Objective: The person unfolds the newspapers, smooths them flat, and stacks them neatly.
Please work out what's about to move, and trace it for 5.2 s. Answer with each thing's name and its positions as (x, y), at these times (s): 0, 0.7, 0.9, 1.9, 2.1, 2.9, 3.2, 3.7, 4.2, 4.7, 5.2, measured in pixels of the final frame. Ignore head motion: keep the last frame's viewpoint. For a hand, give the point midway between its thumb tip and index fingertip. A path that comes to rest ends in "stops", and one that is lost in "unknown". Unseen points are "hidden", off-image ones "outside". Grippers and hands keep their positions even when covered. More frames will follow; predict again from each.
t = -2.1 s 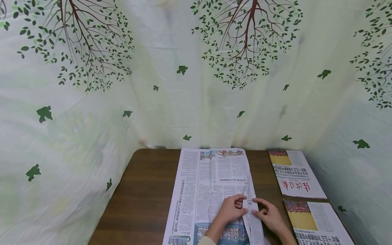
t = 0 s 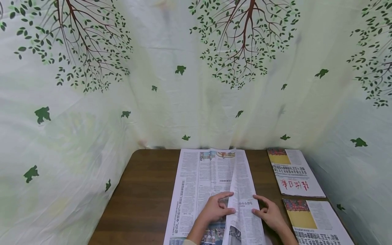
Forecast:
large newspaper with dense text: (213, 201) (214, 201) (214, 201) (214, 201) (214, 200) (217, 200) (220, 199) (221, 199) (220, 200) stops
left hand: (229, 202) (220, 200) (218, 199) (205, 198) (201, 197) (188, 198) (183, 197) (177, 199) (170, 203) (164, 204) (157, 206)
right hand: (247, 203) (247, 203) (247, 203) (247, 203) (247, 203) (249, 203) (252, 204) (254, 204) (258, 205) (261, 204) (265, 204)

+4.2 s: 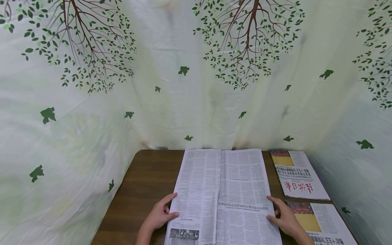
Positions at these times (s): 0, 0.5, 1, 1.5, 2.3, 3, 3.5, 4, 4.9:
large newspaper with dense text: (222, 201) (221, 200) (219, 201) (217, 201) (210, 201) (206, 201) (204, 201) (202, 201) (199, 199)
left hand: (172, 203) (166, 205) (160, 207) (153, 207) (140, 210) (136, 212) (131, 211) (123, 214) (125, 211)
right hand: (261, 207) (265, 206) (268, 206) (268, 207) (261, 210) (264, 213) (266, 212) (265, 214) (261, 211)

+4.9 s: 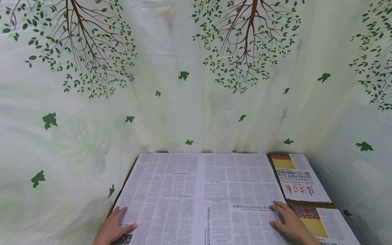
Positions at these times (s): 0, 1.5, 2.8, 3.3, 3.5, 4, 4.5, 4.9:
folded newspaper with red masthead: (298, 177) (298, 177) (298, 177) (298, 177) (298, 177) (296, 178) (285, 179) (275, 180)
left hand: (125, 217) (138, 211) (165, 211) stops
right hand: (263, 215) (269, 206) (277, 191) (279, 195) (279, 193) (279, 190) (272, 188) (262, 188)

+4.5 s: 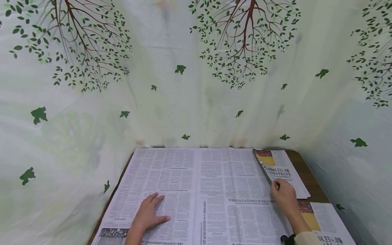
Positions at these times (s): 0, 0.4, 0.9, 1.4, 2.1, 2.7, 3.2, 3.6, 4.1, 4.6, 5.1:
folded newspaper with red masthead: (281, 175) (271, 176) (257, 178) (245, 182) (233, 186) (229, 187) stops
left hand: (161, 207) (162, 206) (161, 206) (161, 207) (161, 207) (161, 206) (161, 207) (161, 207) (160, 207) (166, 207) (185, 203)
right hand: (268, 183) (258, 184) (241, 186) (223, 192) (211, 198) (205, 203) (211, 203) (223, 201) (239, 197) (245, 195) (246, 196)

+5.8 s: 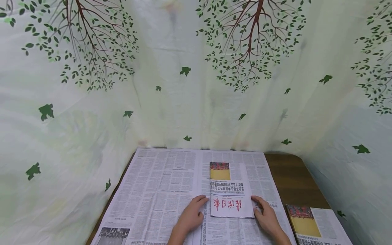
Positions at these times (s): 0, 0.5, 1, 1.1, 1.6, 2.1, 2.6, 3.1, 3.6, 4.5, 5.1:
left hand: (199, 205) (210, 204) (228, 208) (230, 209) (239, 210) (235, 200) (233, 203) (231, 205) (238, 213) (230, 200) (225, 198)
right hand: (248, 202) (245, 203) (241, 205) (241, 205) (240, 206) (240, 207) (246, 205) (246, 204) (244, 204) (245, 205) (239, 207)

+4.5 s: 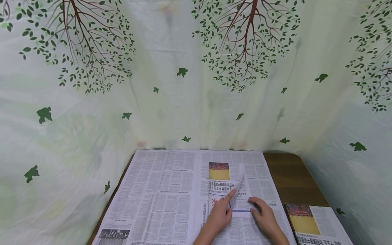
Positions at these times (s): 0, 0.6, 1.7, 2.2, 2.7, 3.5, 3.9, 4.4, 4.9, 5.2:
folded newspaper with red masthead: (229, 189) (229, 189) (227, 189) (223, 189) (218, 188) (213, 188) (212, 189) stops
left hand: (228, 199) (223, 198) (206, 194) (198, 195) (188, 194) (175, 194) (172, 195) (168, 197) (167, 199) (167, 201)

